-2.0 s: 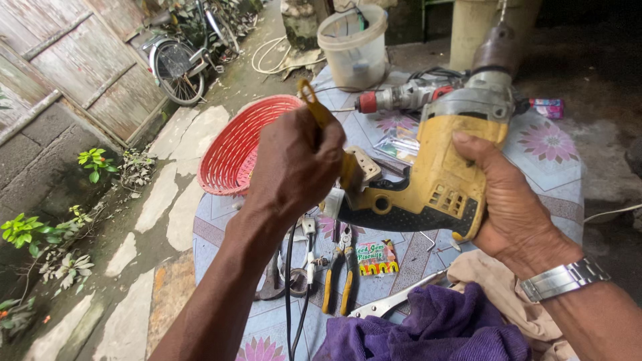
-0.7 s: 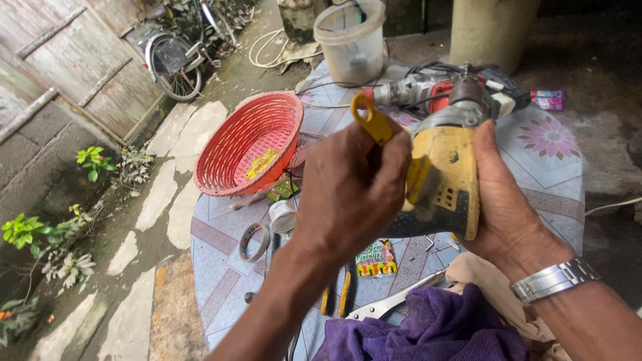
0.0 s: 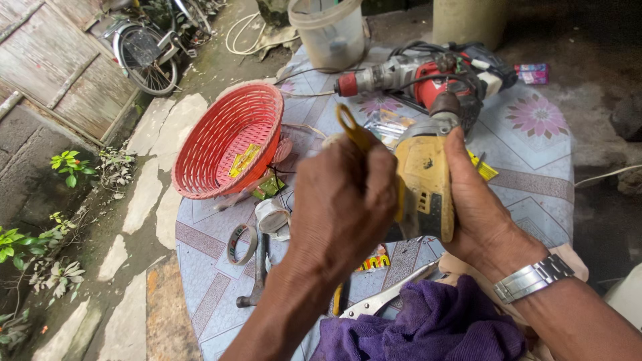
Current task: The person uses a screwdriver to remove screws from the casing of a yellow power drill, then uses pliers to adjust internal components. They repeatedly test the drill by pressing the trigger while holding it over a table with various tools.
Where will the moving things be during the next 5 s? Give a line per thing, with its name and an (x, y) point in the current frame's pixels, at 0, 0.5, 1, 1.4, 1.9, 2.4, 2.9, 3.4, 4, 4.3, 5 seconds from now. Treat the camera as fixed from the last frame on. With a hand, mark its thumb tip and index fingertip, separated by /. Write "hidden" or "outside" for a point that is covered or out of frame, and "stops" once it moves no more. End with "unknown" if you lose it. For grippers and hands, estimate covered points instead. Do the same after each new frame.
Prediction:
yellow power drill: (424, 178) (418, 179) (418, 182) (424, 186) (432, 187) (438, 190) (442, 191) (443, 175) (401, 166) (410, 165) (419, 172)
yellow paintbrush: (381, 165) (369, 138) (377, 152) (377, 133) (382, 167) (388, 152) (369, 155) (348, 130) (314, 159) (331, 152) (333, 145)
left hand: (378, 152)/(381, 179) (378, 127)/(378, 154) (376, 127)/(372, 160) (379, 118)/(375, 141) (378, 137)/(383, 158) (396, 146)/(396, 177) (360, 136)/(378, 161) (337, 102)/(356, 132) (312, 125)/(322, 154) (326, 132)/(333, 157) (312, 114)/(333, 134)
right hand: (458, 131)/(402, 146) (455, 136)/(402, 148) (454, 141)/(403, 153) (464, 148)/(413, 158) (476, 151)/(423, 160) (459, 148)/(419, 156) (463, 163)/(425, 156) (496, 141)/(422, 143) (429, 130)/(401, 136) (434, 133)/(413, 135) (466, 124)/(420, 133)

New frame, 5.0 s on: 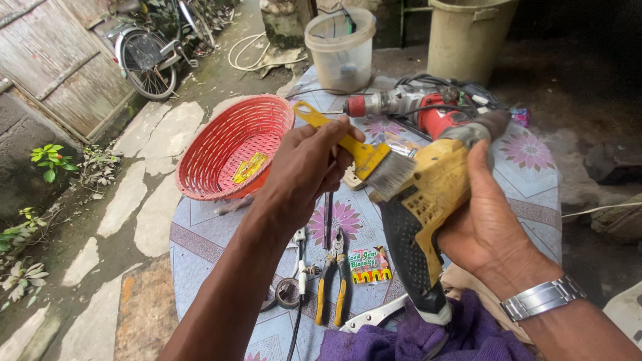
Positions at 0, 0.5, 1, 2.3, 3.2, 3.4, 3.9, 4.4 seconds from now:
yellow power drill: (433, 186) (400, 201) (399, 211) (450, 198) (475, 193) (463, 201) (477, 208) (475, 244)
yellow paintbrush: (359, 152) (355, 116) (367, 145) (375, 189) (392, 219) (375, 216) (372, 194) (358, 237)
left hand: (343, 121)/(359, 142) (338, 91)/(360, 112) (353, 123)/(370, 141) (377, 180)/(380, 183) (421, 216)/(413, 222) (411, 216)/(399, 222) (390, 169)/(384, 160) (371, 231)/(366, 228)
right hand: (485, 144)/(435, 150) (442, 156)/(407, 160) (434, 165)/(399, 177) (497, 133)/(409, 168) (542, 115)/(443, 144) (497, 130)/(440, 153) (485, 159)/(453, 158) (467, 200)/(450, 202)

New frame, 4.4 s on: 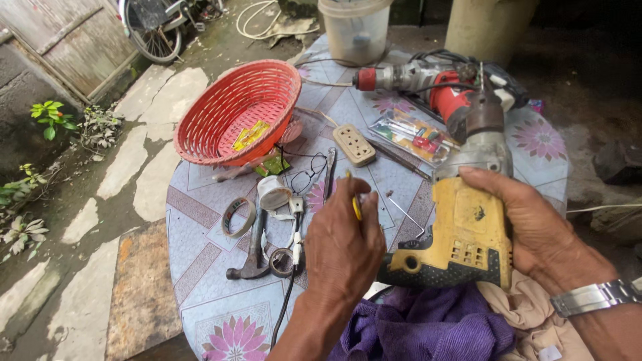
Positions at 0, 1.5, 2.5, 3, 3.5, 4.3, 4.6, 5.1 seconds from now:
yellow power drill: (471, 221) (481, 229) (474, 223) (481, 205) (485, 181) (450, 235) (439, 239) (432, 240)
yellow paintbrush: (355, 204) (351, 233) stops
black drill cord with white plug: (297, 223) (293, 220) (273, 219) (272, 216) (273, 219) (352, 98) (275, 212) (272, 213)
left hand: (369, 199)/(363, 196) (314, 259)/(302, 266) (263, 260)/(263, 262) (259, 249)/(260, 256) (319, 348)/outside (333, 121)/(347, 101) (399, 179)/(403, 156) (355, 229)/(358, 227)
right hand: (469, 175)/(452, 179) (484, 179)/(468, 185) (487, 180)/(463, 187) (510, 166)/(473, 168) (519, 156)/(469, 151) (456, 190)/(437, 201) (444, 200)/(429, 208) (436, 200)/(431, 216)

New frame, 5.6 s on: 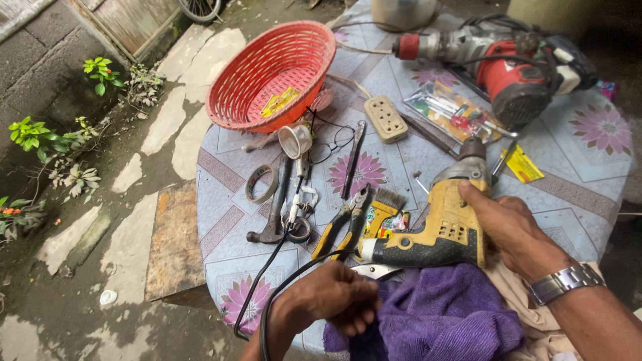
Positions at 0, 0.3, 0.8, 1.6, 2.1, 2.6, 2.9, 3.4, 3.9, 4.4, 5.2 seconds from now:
yellow power drill: (453, 219) (448, 216) (432, 228) (434, 222) stops
black drill cord with white plug: (299, 189) (296, 187) (294, 173) (296, 178) (311, 171) (293, 124) (310, 71) (351, 65) (348, 111) (331, 121) (347, 128)
beige power strip: (385, 117) (385, 117) (385, 117) (385, 117) (385, 117) (385, 117) (377, 106) (376, 102) (377, 103) (379, 106) (379, 114)
left hand: (373, 286)/(371, 311) (317, 287)/(311, 298) (313, 187)/(313, 193) (326, 210)/(321, 212) (301, 188)/(299, 183) (290, 136)/(293, 134) (302, 76)/(310, 83) (348, 63)/(346, 81) (344, 96)/(335, 108) (372, 102)/(353, 101) (368, 93)/(370, 96)
right hand: (465, 189)/(466, 214) (455, 184)/(466, 215) (408, 185)/(429, 165) (409, 199)/(416, 185) (404, 172)/(416, 157) (380, 140)/(414, 114) (367, 134)/(405, 113) (367, 134)/(398, 118) stops

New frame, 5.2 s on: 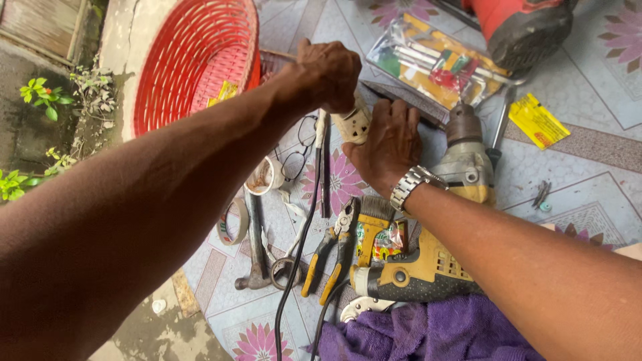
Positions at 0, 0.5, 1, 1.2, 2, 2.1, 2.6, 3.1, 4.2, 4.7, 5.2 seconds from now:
yellow power drill: (443, 251) (443, 251) (443, 251) (443, 251) (462, 229) (460, 227) (460, 226) (473, 175) (475, 163) (472, 169) (441, 174)
black drill cord with white plug: (323, 125) (333, 140) (341, 141) (348, 173) (342, 127) stops
beige power strip: (353, 118) (357, 126) (353, 131) (351, 134) (345, 150) stops
left hand: (332, 93)/(335, 95) (347, 98)/(351, 98) (353, 90)/(351, 75) (349, 108)/(345, 116) (415, 296)/(419, 243) (413, 297)/(416, 249) (425, 325)/(415, 253) (456, 344)/(407, 244) (415, 288)/(388, 269) (415, 296)/(382, 268) (402, 294)/(370, 265)
right hand: (347, 148)/(376, 116) (347, 142)/(376, 112) (350, 148)/(376, 119) (366, 165)/(366, 150) (430, 187)/(458, 185) (427, 192)/(460, 186) (436, 182)/(461, 163) (494, 79)/(406, 94) (506, 58)/(390, 61) (499, 70)/(378, 69) (435, 82)/(384, 75)

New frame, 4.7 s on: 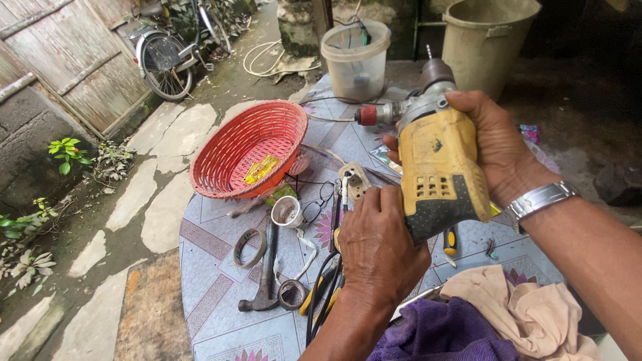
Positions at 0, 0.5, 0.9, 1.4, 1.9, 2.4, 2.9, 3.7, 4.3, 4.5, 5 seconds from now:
yellow power drill: (439, 160) (426, 165) (401, 149) (372, 134) (350, 141) (362, 145) (360, 147) (357, 144) (366, 140) stops
left hand: (414, 229)/(398, 205) (406, 228)/(390, 207) (403, 208)/(387, 197) (385, 215)/(380, 199) (340, 185)/(342, 179) (353, 188)/(351, 187) (351, 190)/(344, 188) (343, 183)/(342, 185) (356, 190)/(350, 181) stops
right hand: (449, 93)/(401, 116) (431, 102)/(405, 116) (411, 97)/(405, 95) (400, 68)/(385, 73) (397, 86)/(384, 92) (419, 100)/(411, 111) (414, 103)/(401, 106) (417, 103)/(411, 111) (433, 107)/(425, 108) (435, 103)/(427, 104) (437, 101)/(427, 105)

